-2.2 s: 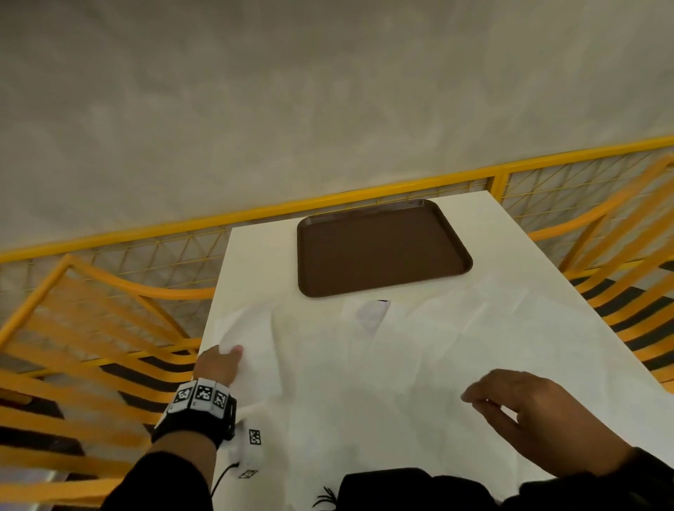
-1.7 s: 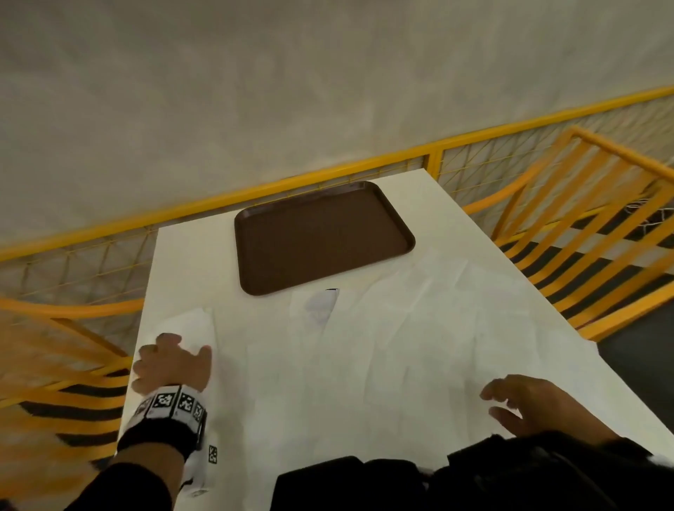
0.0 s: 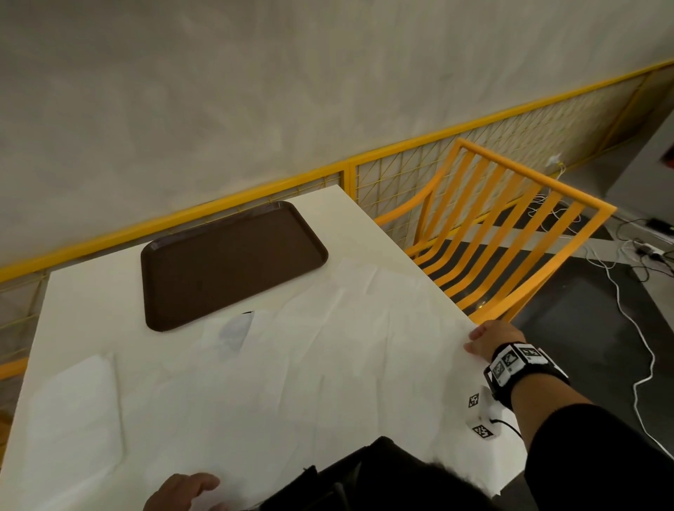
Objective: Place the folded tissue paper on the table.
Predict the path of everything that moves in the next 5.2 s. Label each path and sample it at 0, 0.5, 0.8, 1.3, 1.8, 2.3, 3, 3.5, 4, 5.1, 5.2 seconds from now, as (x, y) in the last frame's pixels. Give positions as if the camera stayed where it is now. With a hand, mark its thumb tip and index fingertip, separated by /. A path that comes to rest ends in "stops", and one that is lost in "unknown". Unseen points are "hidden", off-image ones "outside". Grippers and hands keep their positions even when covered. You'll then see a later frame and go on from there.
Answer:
white tissue paper: (432, 363) (422, 355) (398, 340) (230, 366) (142, 410) (159, 412) (52, 436) (39, 433) outside stops
white tissue paper: hidden hidden hidden hidden hidden hidden hidden hidden (223, 440) (208, 334) (209, 336)
right hand: (466, 346)/(476, 342) (451, 330)/(455, 308) (406, 298)/(406, 294) (250, 305)/(244, 309) (224, 350)/(210, 310) (231, 350)/(245, 352) (250, 407)/(237, 407) (320, 404)/(313, 404) (331, 441)/(320, 413) (240, 311)/(237, 295) (251, 303)/(246, 287)

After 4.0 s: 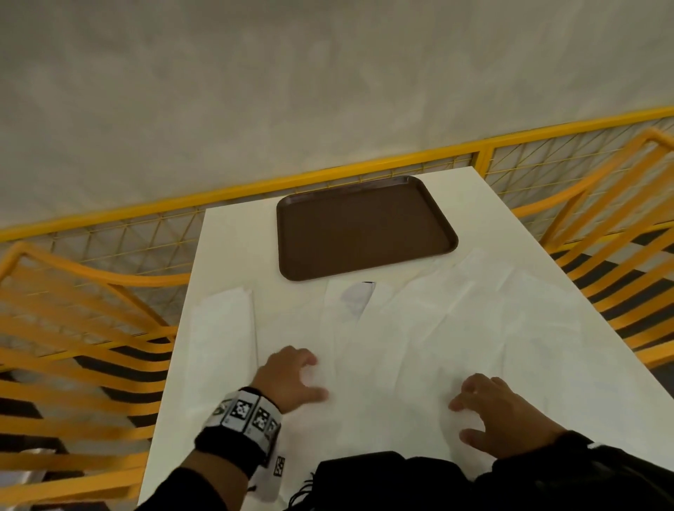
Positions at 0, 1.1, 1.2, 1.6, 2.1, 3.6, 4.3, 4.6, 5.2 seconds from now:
white tissue paper: (342, 395) (399, 303) (400, 307) (396, 315) (397, 368) (227, 326) (238, 345) stops
white tissue paper: hidden hidden hidden hidden hidden hidden (318, 382) (319, 379) (380, 338)
left hand: (329, 392)/(317, 364) (347, 295)/(310, 255) (359, 330)/(343, 294) (331, 330)/(326, 304) (293, 334)/(318, 331) (238, 336)/(205, 325) (325, 378)/(292, 378) (304, 378)/(262, 364) (354, 336)/(350, 340)
right hand: (453, 435)/(439, 403) (423, 285)/(414, 267) (435, 280)/(421, 261) (447, 298)/(433, 287) (431, 319)/(435, 302) (429, 397)/(418, 378) (440, 424)/(422, 387) (443, 423)/(424, 388) (398, 360)/(406, 277)

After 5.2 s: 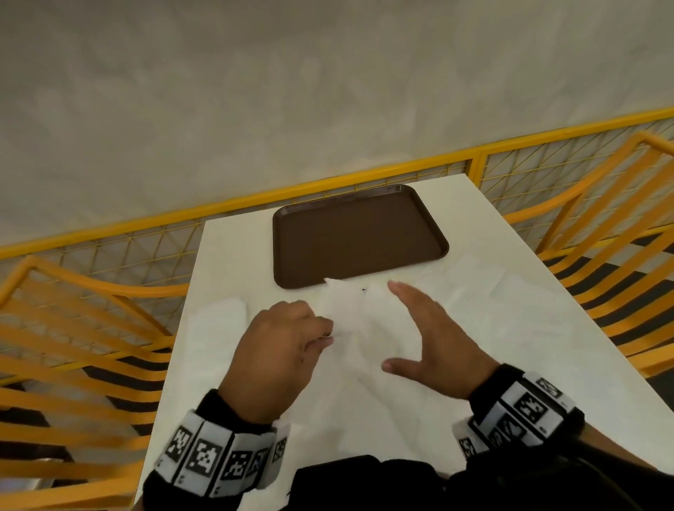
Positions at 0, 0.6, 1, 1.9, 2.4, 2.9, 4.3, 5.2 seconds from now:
white tissue paper: (358, 342) (352, 300) (356, 318) (361, 364) (230, 347) (219, 331) hidden (204, 349)
white tissue paper: hidden hidden hidden hidden hidden hidden (316, 313) (355, 354)
left hand: (332, 341)/(330, 345) (311, 338)/(311, 303) (297, 340)/(298, 313) (348, 371)/(344, 344) (196, 342)/(200, 348) (241, 330)/(225, 331) (258, 276)/(287, 278) (318, 394)/(306, 345)
right hand: (380, 364)/(387, 283) (393, 289)/(384, 273) (425, 299)/(413, 290) (376, 344)/(368, 351) (419, 365)/(407, 360) (478, 451)/(470, 452) (372, 296)/(365, 279) (396, 332)/(395, 319)

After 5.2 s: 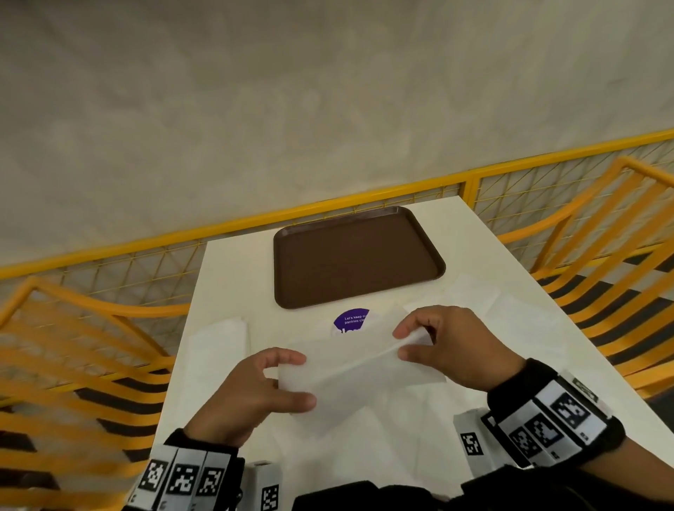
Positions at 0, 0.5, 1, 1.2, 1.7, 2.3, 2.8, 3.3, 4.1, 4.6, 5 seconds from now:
white tissue paper: (356, 374) (347, 381) (300, 379) (278, 378) (213, 376) stops
white tissue paper: hidden hidden hidden hidden (324, 437) (335, 415) (336, 345) (383, 367) (362, 386) (347, 385) (239, 387)
left hand: (321, 414)/(308, 365) (333, 375)/(323, 392) unknown
right hand: (396, 352)/(395, 339) (362, 368)/(356, 351) unknown

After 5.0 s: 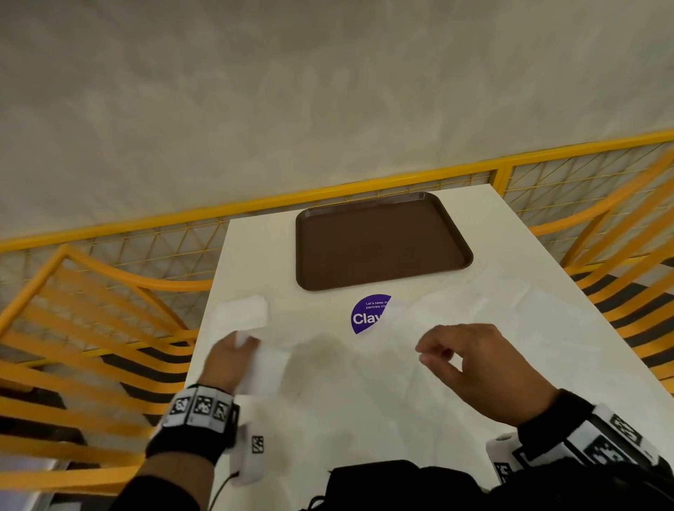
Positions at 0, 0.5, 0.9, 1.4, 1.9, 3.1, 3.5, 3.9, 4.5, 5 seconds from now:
white tissue paper: (261, 363) (241, 341) (242, 349) (242, 349) (242, 349) (242, 349) (242, 349) (242, 349) hidden hidden
white tissue paper: hidden hidden (438, 348) (438, 348) (438, 336) (439, 361) (424, 380) (391, 379) (244, 343) (277, 325)
left hand: (256, 335)/(254, 342) (248, 359)/(215, 348) (383, 436)/(384, 396) (366, 452)/(395, 409) (373, 448)/(397, 410) (347, 353)/(352, 352) (352, 350)/(351, 331) (355, 369)/(353, 374) (206, 353)/(217, 343) (297, 339)/(296, 331)
right hand: (420, 360)/(419, 360) (460, 438)/(446, 410) (480, 408)/(485, 376) (486, 309)/(506, 293) (473, 311)/(485, 290) (468, 331)/(455, 331) (437, 348)/(440, 348) (402, 356)/(395, 338) (434, 384)/(424, 372) (447, 435)/(433, 404)

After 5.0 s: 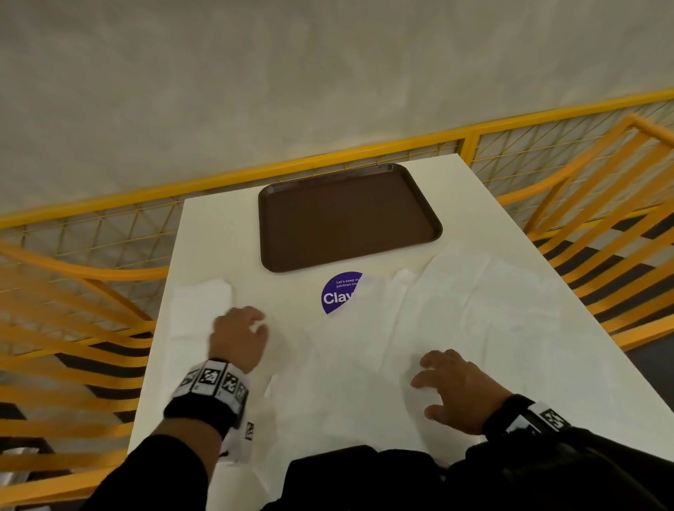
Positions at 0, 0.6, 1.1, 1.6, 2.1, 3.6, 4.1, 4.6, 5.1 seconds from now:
white tissue paper: (358, 337) (386, 330) (394, 314) (386, 286) (369, 293) (202, 335) (203, 341) (203, 341) hidden
white tissue paper: hidden hidden hidden hidden hidden (352, 338) (352, 338) (370, 322) (319, 271)
left hand: (264, 325)/(263, 316) (368, 345)/(349, 347) (355, 299)/(364, 267) (339, 277)/(352, 272) (319, 293)/(316, 277) (169, 332)/(168, 329) (330, 340)/(311, 345) (318, 313)/(315, 318) (258, 270)/(263, 266)
right hand: (420, 408)/(406, 379) (425, 409)/(408, 379) (419, 314)/(429, 270) (394, 289)/(391, 257) (408, 268)/(399, 259) (407, 343)/(396, 342) (408, 386)/(395, 368) (417, 382)/(406, 365) (372, 330)/(379, 299)

